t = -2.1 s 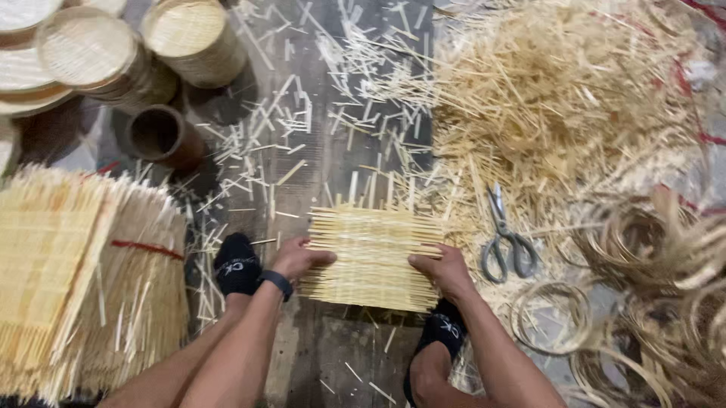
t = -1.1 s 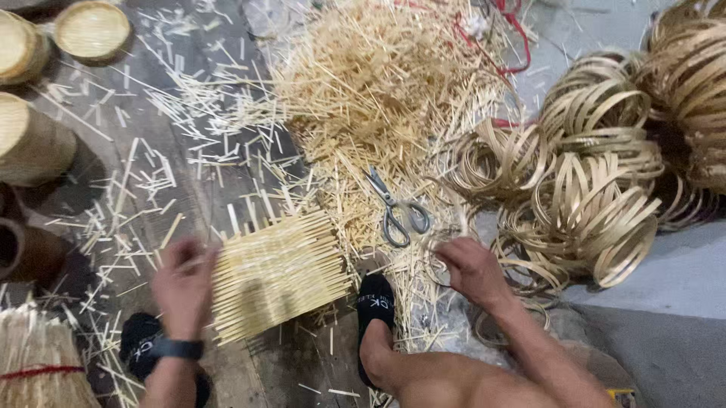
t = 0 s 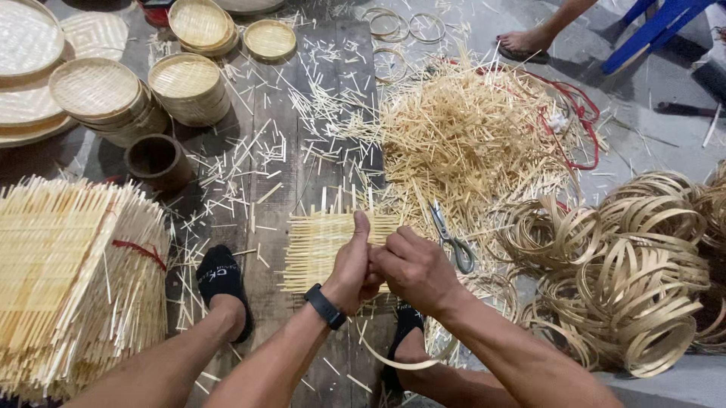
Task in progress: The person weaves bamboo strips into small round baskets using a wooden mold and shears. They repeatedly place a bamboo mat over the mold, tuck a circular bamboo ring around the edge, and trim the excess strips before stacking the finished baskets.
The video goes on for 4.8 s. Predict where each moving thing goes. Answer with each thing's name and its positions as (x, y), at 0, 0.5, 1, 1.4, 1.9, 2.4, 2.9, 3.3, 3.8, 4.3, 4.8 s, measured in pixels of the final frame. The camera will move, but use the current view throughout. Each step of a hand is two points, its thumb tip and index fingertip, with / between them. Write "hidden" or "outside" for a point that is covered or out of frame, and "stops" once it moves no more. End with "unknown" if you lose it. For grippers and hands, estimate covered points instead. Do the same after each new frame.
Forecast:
woven bamboo mat: (327, 249) (327, 249) (327, 249) (327, 249) (327, 249) (327, 249) (327, 249) (327, 249) (327, 249) (327, 249) (339, 205)
thin bamboo ring: (406, 317) (380, 253) (374, 246) (365, 241) (352, 248) (342, 238) (343, 248) (345, 251) (343, 255) (340, 251) (343, 236)
left hand: (355, 213)/(364, 261) (336, 206)/(348, 221) (325, 196)/(336, 216) (313, 203)/(308, 222) (310, 218)/(321, 228) (301, 228)/(307, 228) (314, 253)/(310, 247) (315, 256)/(308, 252) (314, 258)/(308, 255) (313, 260)/(308, 256) (340, 218)/(342, 213)
right hand: (373, 258)/(380, 260) (430, 209)/(412, 226) (429, 203)/(424, 237) (422, 212)/(416, 246) (390, 230)/(381, 221) (378, 239)/(379, 232) (377, 247)/(380, 241) (378, 250)/(380, 245) (376, 250)/(380, 245) (369, 252)/(376, 246) (331, 287)/(335, 237)

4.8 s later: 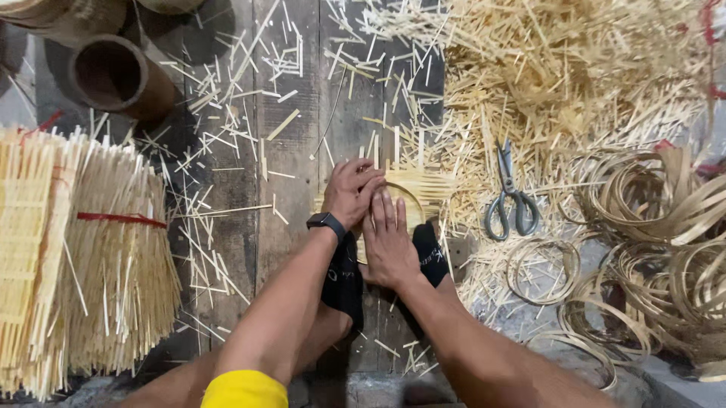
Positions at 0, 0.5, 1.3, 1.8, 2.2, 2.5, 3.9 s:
woven bamboo mat: (391, 206) (389, 203) (376, 226) (381, 229) (397, 236) (383, 227) (400, 212)
thin bamboo ring: (386, 221) (382, 218) (375, 228) (374, 227) (383, 225) (369, 225) (393, 220)
metal shears: (508, 196) (508, 196) (508, 196) (508, 196) (495, 207) (474, 209) (430, 227)
left hand: (378, 180)/(381, 171) (375, 182)/(376, 172) (370, 177)/(363, 183) (389, 200)/(371, 181) (356, 256)/(367, 247) (388, 241)/(350, 195) (416, 241)/(377, 193)
right hand: (361, 264)/(370, 204) (362, 265)/(367, 214) (386, 181)/(382, 192) (494, 177)/(495, 186) (500, 241)/(508, 236) (477, 239)/(497, 223) (452, 243)/(463, 236)

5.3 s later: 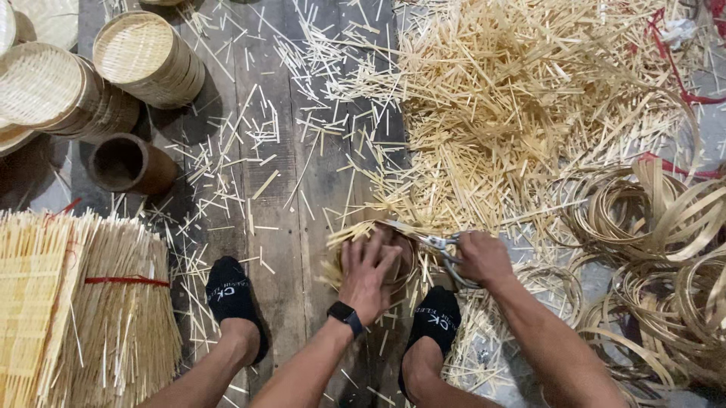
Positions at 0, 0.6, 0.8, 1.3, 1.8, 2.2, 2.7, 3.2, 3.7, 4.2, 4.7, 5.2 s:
woven bamboo mat: (372, 255) (377, 256) (377, 255) (378, 252) (377, 258) (375, 262) (374, 262) (375, 267) (370, 261) (377, 260) (391, 263) (384, 259)
metal shears: (437, 246) (437, 244) (434, 245) (443, 249) (439, 247) (438, 254) (429, 250) (429, 249) (495, 291) (511, 208) (489, 229) (489, 229)
left hand: (378, 290)/(398, 247) (389, 289)/(393, 245) (381, 295)/(396, 250) (388, 284)/(381, 234) (386, 283)/(376, 230) (376, 285)/(392, 237) (390, 289)/(398, 250) (380, 300)/(401, 270) (386, 286)/(384, 240) (360, 230)/(350, 226) (386, 226)/(380, 219) (342, 232)/(337, 231)
right hand: (449, 259)/(468, 253) (448, 258)/(466, 239) (444, 257)/(458, 249) (455, 263)/(463, 251) (458, 253)/(458, 243) (443, 257)/(456, 249) (437, 255)/(453, 244) (437, 258)/(454, 248) (483, 305)/(497, 308) (513, 208)/(535, 229) (418, 252)/(422, 254) (415, 257)/(422, 258)

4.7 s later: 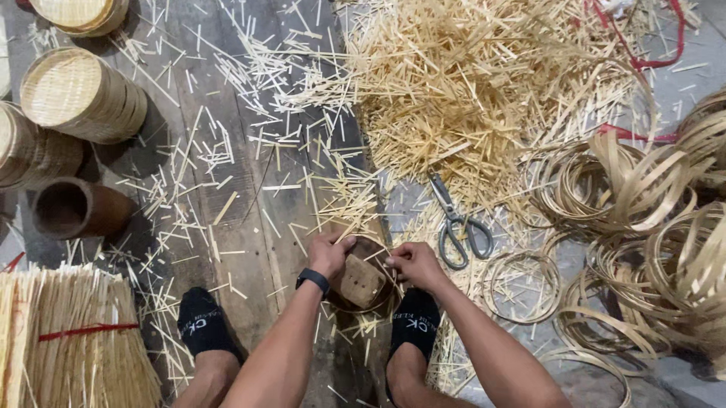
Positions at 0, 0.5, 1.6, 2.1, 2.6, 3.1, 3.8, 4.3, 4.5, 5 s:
woven bamboo mat: (361, 275) (354, 272) (346, 260) (346, 254) (337, 260) (295, 260) hidden hidden hidden hidden
thin bamboo ring: (361, 275) (354, 272) (346, 260) (346, 254) (337, 260) (295, 260) hidden hidden hidden hidden
round wooden mold: (361, 278) (354, 272) (346, 257) (368, 267) (375, 271) (397, 273) (340, 281) (335, 275) stops
left hand: (352, 239)/(346, 232) (309, 250)/(305, 250) (337, 283)/(342, 286) (339, 262)/(333, 245) (309, 240)/(318, 233) (271, 267)/(272, 266) (309, 274)/(299, 262) (41, 377)/outside (30, 391)/outside (181, 396)/(172, 385)
right hand: (386, 261)/(391, 262) (385, 266)/(392, 266) (375, 282)/(379, 285) (353, 282)/(379, 264) (369, 277)/(378, 263) (411, 279)/(408, 266) (364, 276)/(366, 275) (364, 281)/(362, 284) (373, 286)/(371, 292) (377, 287)/(372, 293)

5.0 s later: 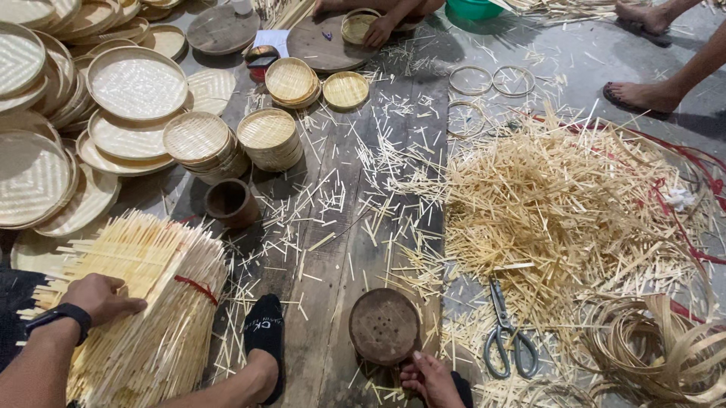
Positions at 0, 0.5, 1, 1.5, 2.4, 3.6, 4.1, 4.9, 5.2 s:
woven bamboo mat: (104, 281) (101, 284) (60, 190) (389, 321) (391, 324) (421, 343) stops
thin bamboo ring: hidden hidden hidden hidden hidden (496, 347) (465, 342) (462, 402) (460, 401)
left hand: (227, 370)/(221, 360) (233, 402)/outside (242, 394)/(248, 405) (382, 362)/(396, 347) (360, 320)/(354, 314) (442, 270)/(459, 273) (437, 280)/(426, 310) (432, 279)/(430, 335) (430, 279)/(428, 332)
right hand: (415, 350)/(406, 357) (414, 348)/(406, 357) (418, 348)/(410, 354) (437, 327)/(431, 324) (437, 340)/(442, 334) (530, 350)/(543, 323) (514, 269)/(539, 314) (445, 346)/(457, 343) (440, 345)/(452, 343)

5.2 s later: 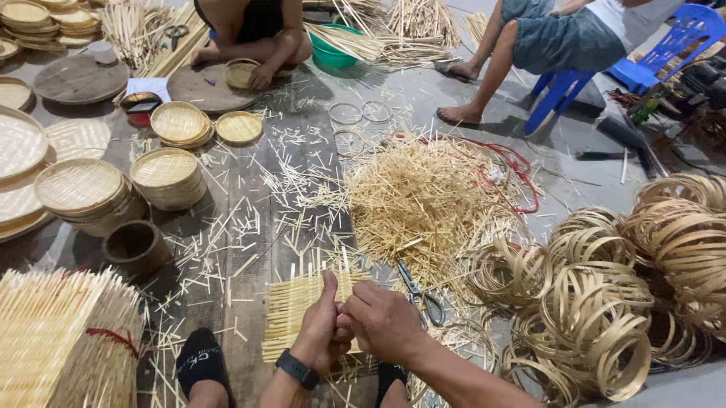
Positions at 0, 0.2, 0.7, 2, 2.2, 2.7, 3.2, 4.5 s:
thin bamboo ring: (369, 357) (348, 316) (347, 317) (341, 301) (339, 301) (334, 301) (320, 297) (323, 328)
left hand: (324, 272)/(333, 316) (304, 266)/(325, 281) (302, 270)/(298, 285) (288, 268)/(298, 286) (286, 270)/(283, 286) (283, 271)/(289, 289) (271, 274)/(280, 287) (289, 323)/(284, 322)
right hand: (344, 317)/(352, 311) (367, 269)/(362, 267) (384, 264)/(385, 294) (390, 259)/(387, 286) (385, 260)/(383, 286) (381, 261)/(376, 285) (363, 278)/(360, 275) (356, 315)/(359, 309)

